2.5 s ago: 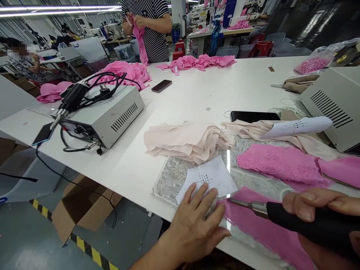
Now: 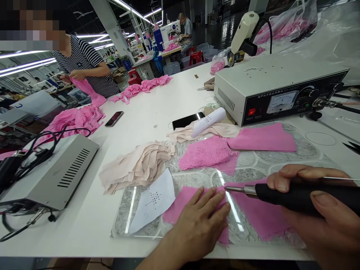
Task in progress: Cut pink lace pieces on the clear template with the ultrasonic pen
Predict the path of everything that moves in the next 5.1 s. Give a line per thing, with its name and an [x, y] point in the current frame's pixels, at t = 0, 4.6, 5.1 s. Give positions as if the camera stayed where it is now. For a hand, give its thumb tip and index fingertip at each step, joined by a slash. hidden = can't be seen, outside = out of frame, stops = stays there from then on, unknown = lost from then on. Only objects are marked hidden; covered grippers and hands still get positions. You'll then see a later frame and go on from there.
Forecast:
black ultrasonic cutting pen: hidden [274, 206] [258, 199]
small pink lace piece: [197, 210] [205, 215] [205, 215]
left hand: [224, 222]/[230, 206] [196, 224]/[196, 201] [197, 226]/[195, 200]

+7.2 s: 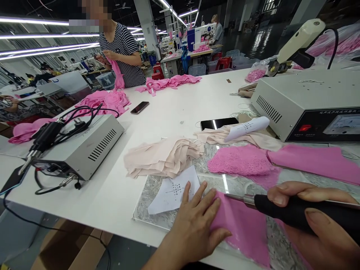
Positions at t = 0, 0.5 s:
left hand: [230, 233]/[222, 199] [215, 212]/[218, 194]

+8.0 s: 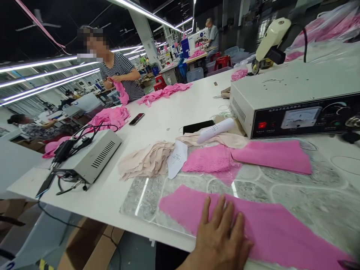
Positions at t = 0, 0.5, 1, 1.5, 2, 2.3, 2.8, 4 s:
black ultrasonic cutting pen: hidden hidden hidden [283, 195] [277, 193] [282, 192] [281, 202] [296, 213]
left hand: [253, 240]/[243, 214] [244, 234]/[242, 214] [250, 239]/[242, 215] [251, 240]/[243, 214] [251, 241]/[242, 215] [257, 248]/[243, 219] [256, 265]/[246, 239] outside/[247, 254]

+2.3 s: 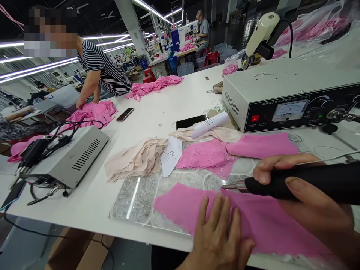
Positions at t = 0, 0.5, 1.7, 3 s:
black ultrasonic cutting pen: [286, 185] [286, 196] [303, 207] outside
long pink lace piece: [256, 221] [256, 221] [256, 221] [286, 223]
left hand: [255, 241]/[240, 213] [256, 259]/[244, 233] outside/[246, 248] [277, 231]/[283, 212]
right hand: [286, 177]/[285, 173] [293, 188]/[284, 181] [318, 204]/[305, 196] outside

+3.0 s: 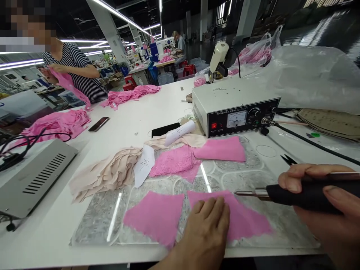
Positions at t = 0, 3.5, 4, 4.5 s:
black ultrasonic cutting pen: [299, 197] [325, 206] [325, 204] [325, 202]
long pink lace piece: [231, 215] [232, 208] [231, 209] [235, 208]
left hand: [226, 223]/[231, 206] [259, 244]/[247, 212] [259, 244]/[247, 212] [254, 237]/[243, 205]
right hand: [317, 185]/[316, 177] [345, 200]/[334, 190] unknown

